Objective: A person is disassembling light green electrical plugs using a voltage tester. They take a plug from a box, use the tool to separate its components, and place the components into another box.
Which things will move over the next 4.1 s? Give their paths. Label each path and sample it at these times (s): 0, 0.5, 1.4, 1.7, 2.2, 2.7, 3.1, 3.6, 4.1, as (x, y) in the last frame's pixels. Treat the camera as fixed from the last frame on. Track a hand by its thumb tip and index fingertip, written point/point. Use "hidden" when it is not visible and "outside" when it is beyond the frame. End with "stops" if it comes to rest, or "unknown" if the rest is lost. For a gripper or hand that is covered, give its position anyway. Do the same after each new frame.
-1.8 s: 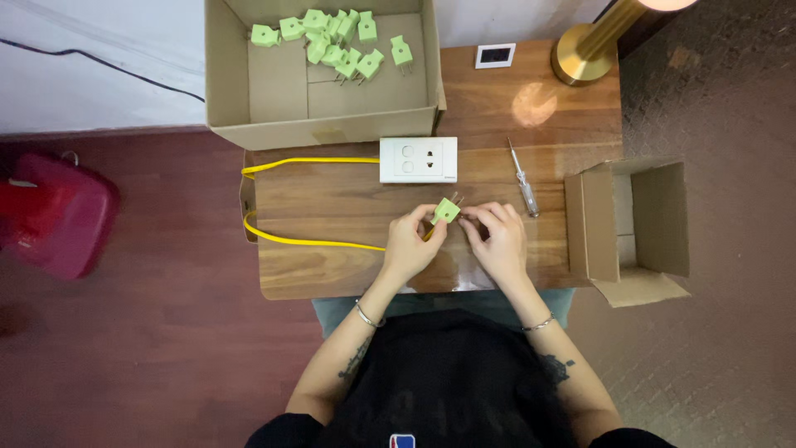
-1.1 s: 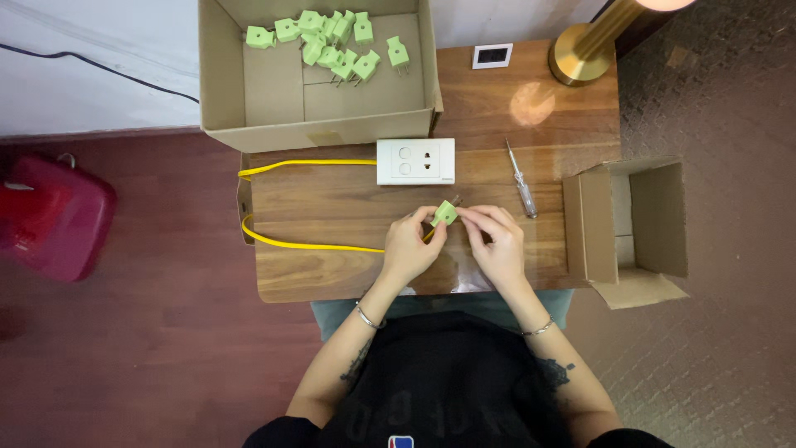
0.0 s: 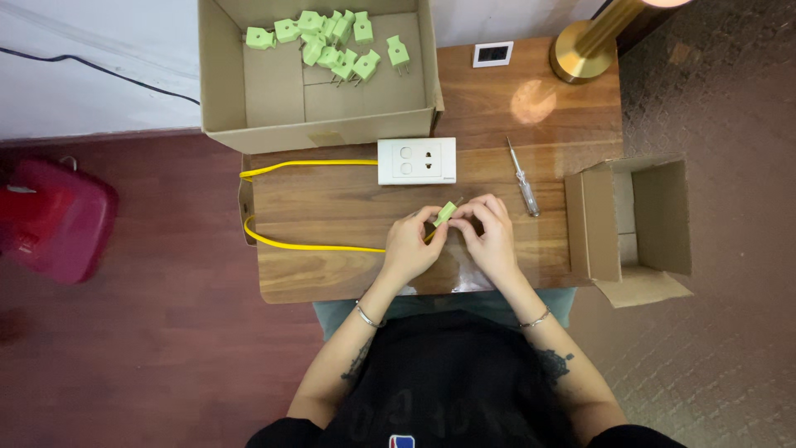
clear-handled voltage tester screwdriver: (524, 182) (524, 182) (511, 218) (492, 238) (485, 235) stops
right hand: (449, 218)/(455, 216) (472, 204)/(473, 200) (513, 223)/(520, 223) (497, 245)/(500, 241) (489, 242)/(490, 238) (486, 241)/(488, 225) (489, 243)/(490, 222) (489, 236)/(493, 216) (491, 239)/(493, 223)

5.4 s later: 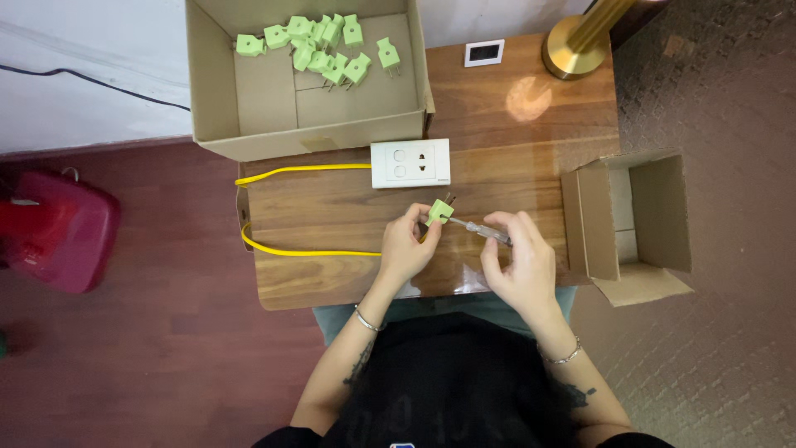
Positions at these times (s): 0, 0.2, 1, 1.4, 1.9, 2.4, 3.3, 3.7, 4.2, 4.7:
right hand: (489, 240)/(485, 222) (488, 235)/(482, 211) (478, 246)/(477, 232) (478, 239)/(481, 235) (475, 236)/(488, 227) (476, 239)/(484, 231) (479, 242)/(482, 228) (482, 241)/(484, 231) (481, 241)/(481, 233) (477, 248)/(476, 239)

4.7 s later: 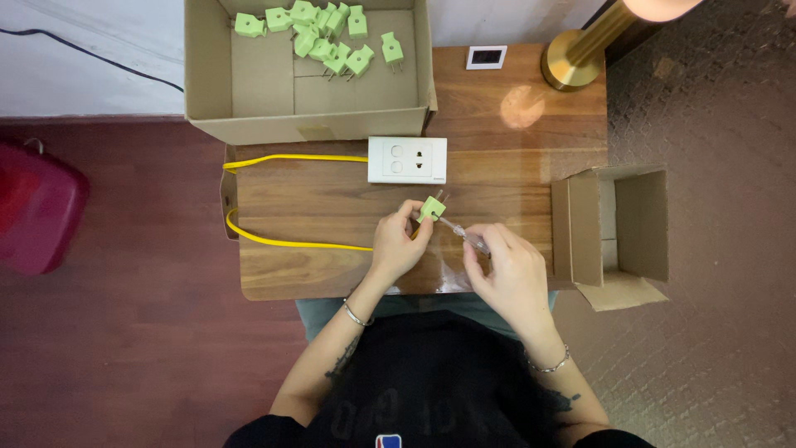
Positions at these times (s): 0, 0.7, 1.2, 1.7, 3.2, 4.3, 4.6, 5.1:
light green plug on yellow cable: (432, 209) (429, 208) (427, 205) (429, 207) (439, 207) (429, 149) stops
clear-handled voltage tester screwdriver: (466, 235) (459, 228) (460, 230) (500, 208) (497, 182) stops
left hand: (430, 222)/(428, 214) (425, 220)/(426, 211) (424, 218)/(424, 207) (426, 220)/(427, 209) (428, 220)/(426, 217) (417, 181)/(393, 150) (431, 176)/(392, 142) (431, 177)/(399, 144)
right hand: (469, 247)/(469, 239) (456, 233)/(466, 233) (459, 229)/(475, 245) (507, 211)/(508, 204) (443, 230)/(425, 216) (424, 158)/(431, 141) (427, 159)/(432, 141) (420, 153)/(431, 139)

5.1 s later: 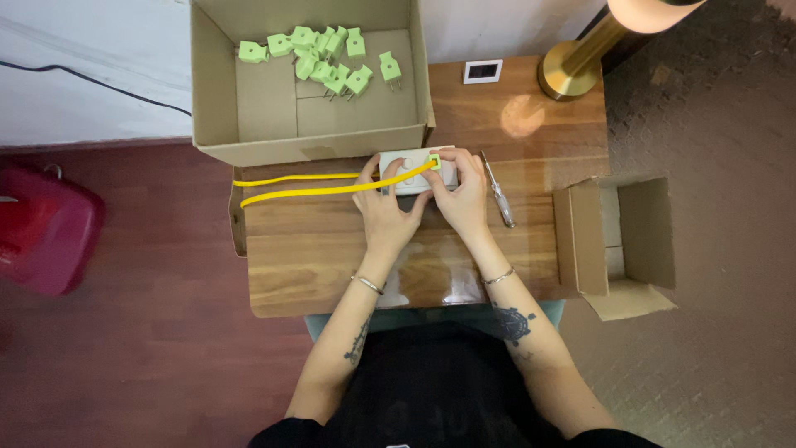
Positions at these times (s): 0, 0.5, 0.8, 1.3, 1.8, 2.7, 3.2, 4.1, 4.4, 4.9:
left hand: (433, 191)/(401, 161) (426, 192)/(406, 164) (427, 193)/(406, 164) (429, 192)/(403, 166) (407, 185)/(400, 165) (411, 170)/(389, 169) (409, 171)/(391, 173) (402, 171)/(392, 176) (404, 173)/(393, 171) (429, 193)/(407, 162)

